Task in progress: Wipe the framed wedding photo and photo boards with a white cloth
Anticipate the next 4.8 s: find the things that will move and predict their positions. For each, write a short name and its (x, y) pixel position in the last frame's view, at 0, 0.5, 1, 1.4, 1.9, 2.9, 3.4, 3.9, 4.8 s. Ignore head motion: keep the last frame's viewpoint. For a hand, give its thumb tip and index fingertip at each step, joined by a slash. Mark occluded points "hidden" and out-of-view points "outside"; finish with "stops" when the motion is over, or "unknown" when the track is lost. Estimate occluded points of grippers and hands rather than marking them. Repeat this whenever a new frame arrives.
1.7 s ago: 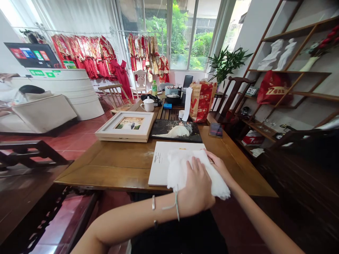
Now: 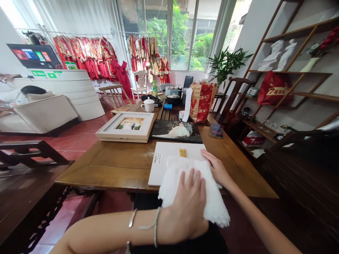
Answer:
white cloth: (192, 188) (184, 151) (185, 185) (182, 155) (174, 158) (172, 157) (168, 172) (163, 160) (162, 151)
left hand: (205, 217)/(204, 180) (194, 159)/(192, 152) (196, 213)/(199, 178) (191, 162)/(191, 154) (183, 172)/(185, 153) (178, 172)/(183, 152) (170, 194)/(180, 167) (163, 177)/(175, 157) (168, 162)/(172, 148)

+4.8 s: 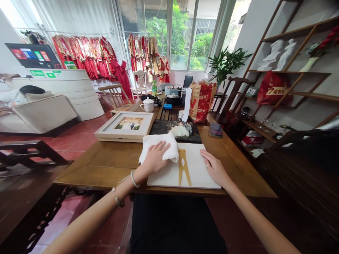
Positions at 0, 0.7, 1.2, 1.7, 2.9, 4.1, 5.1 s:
white cloth: (159, 148) (163, 153) (172, 152) (181, 168) (182, 155) (187, 156) (184, 169)
left hand: (165, 158)/(170, 145) (168, 164)/(174, 150) (180, 165)/(185, 148) (186, 190)/(196, 164) (192, 169)/(193, 154) (188, 171)/(199, 157) (194, 189)/(196, 164)
right hand: (205, 159)/(197, 152) (204, 159)/(197, 152) (203, 158)/(197, 152) (208, 158)/(200, 151) (202, 160)/(195, 152) (204, 157)/(202, 145) (203, 159)/(195, 153)

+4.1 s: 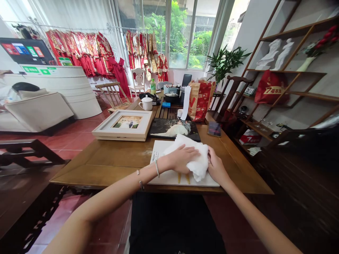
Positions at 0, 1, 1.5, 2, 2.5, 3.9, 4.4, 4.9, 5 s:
white cloth: (188, 155) (186, 168) (188, 166) (185, 154) (192, 197) (170, 158) (161, 163) (162, 155) (163, 148)
left hand: (189, 170)/(200, 157) (196, 189)/(198, 163) (199, 187)/(198, 159) (195, 170)/(194, 150) (206, 231)/(207, 184) (174, 175)/(182, 154) (162, 186)/(175, 159) (164, 171)/(174, 151) (166, 161)/(173, 145)
right hand: (206, 156)/(203, 144) (204, 158)/(196, 152) (203, 160)/(195, 151) (204, 161)/(196, 151) stops

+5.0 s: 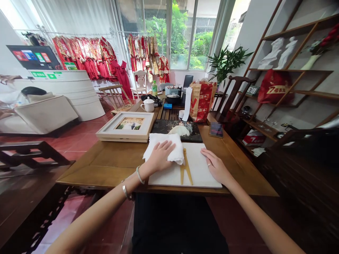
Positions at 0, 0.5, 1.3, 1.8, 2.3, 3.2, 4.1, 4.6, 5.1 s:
white cloth: (165, 149) (166, 184) (169, 164) (173, 152) (184, 168) (191, 158) (188, 149) (193, 183) (183, 151)
left hand: (168, 161)/(175, 146) (162, 213)/(182, 175) (171, 184)/(181, 159) (179, 163)/(184, 148) (194, 191)/(197, 163) (200, 175)/(201, 155) (196, 161)/(200, 149) (203, 210)/(205, 176) (193, 162)/(191, 151)
right hand: (206, 158)/(199, 152) (210, 158)/(201, 152) (205, 157)/(197, 151) (206, 158)/(198, 152) (204, 157)/(196, 151) (203, 159)/(204, 148) (208, 163)/(204, 149) (204, 159)/(198, 153) (205, 159)/(197, 151)

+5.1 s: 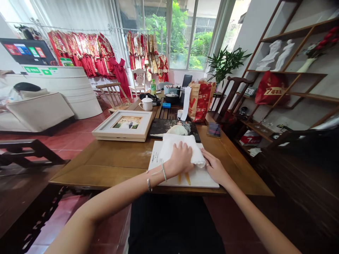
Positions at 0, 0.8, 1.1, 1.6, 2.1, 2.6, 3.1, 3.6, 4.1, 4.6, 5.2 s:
white cloth: (182, 151) (177, 149) (176, 173) (175, 152) (172, 168) (165, 150) (159, 173) (162, 150) (157, 179) (167, 149) (184, 188)
left hand: (192, 163)/(190, 151) (182, 162)/(187, 147) (181, 199)/(189, 166) (182, 164)/(186, 149) (174, 195)/(185, 164) (170, 163)/(176, 146) (157, 200)/(176, 167) (166, 163)/(173, 148) (155, 205)/(174, 171) (176, 157)/(178, 145) (195, 219)/(199, 178)

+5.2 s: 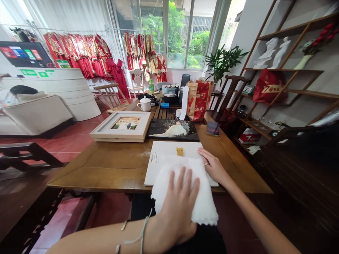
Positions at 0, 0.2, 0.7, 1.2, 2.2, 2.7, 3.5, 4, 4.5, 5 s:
white cloth: (183, 189) (179, 176) (165, 158) (161, 158) (170, 153) (189, 180) (189, 146) (195, 183) (186, 155) (185, 204)
left hand: (195, 220)/(198, 179) (187, 202)/(195, 171) (169, 175)/(176, 154) (167, 174)/(174, 154) (181, 165)/(182, 147) (207, 209)/(205, 174) (200, 154)/(200, 145) (210, 217)/(208, 178) (200, 172)/(196, 153) (201, 239)/(197, 192)

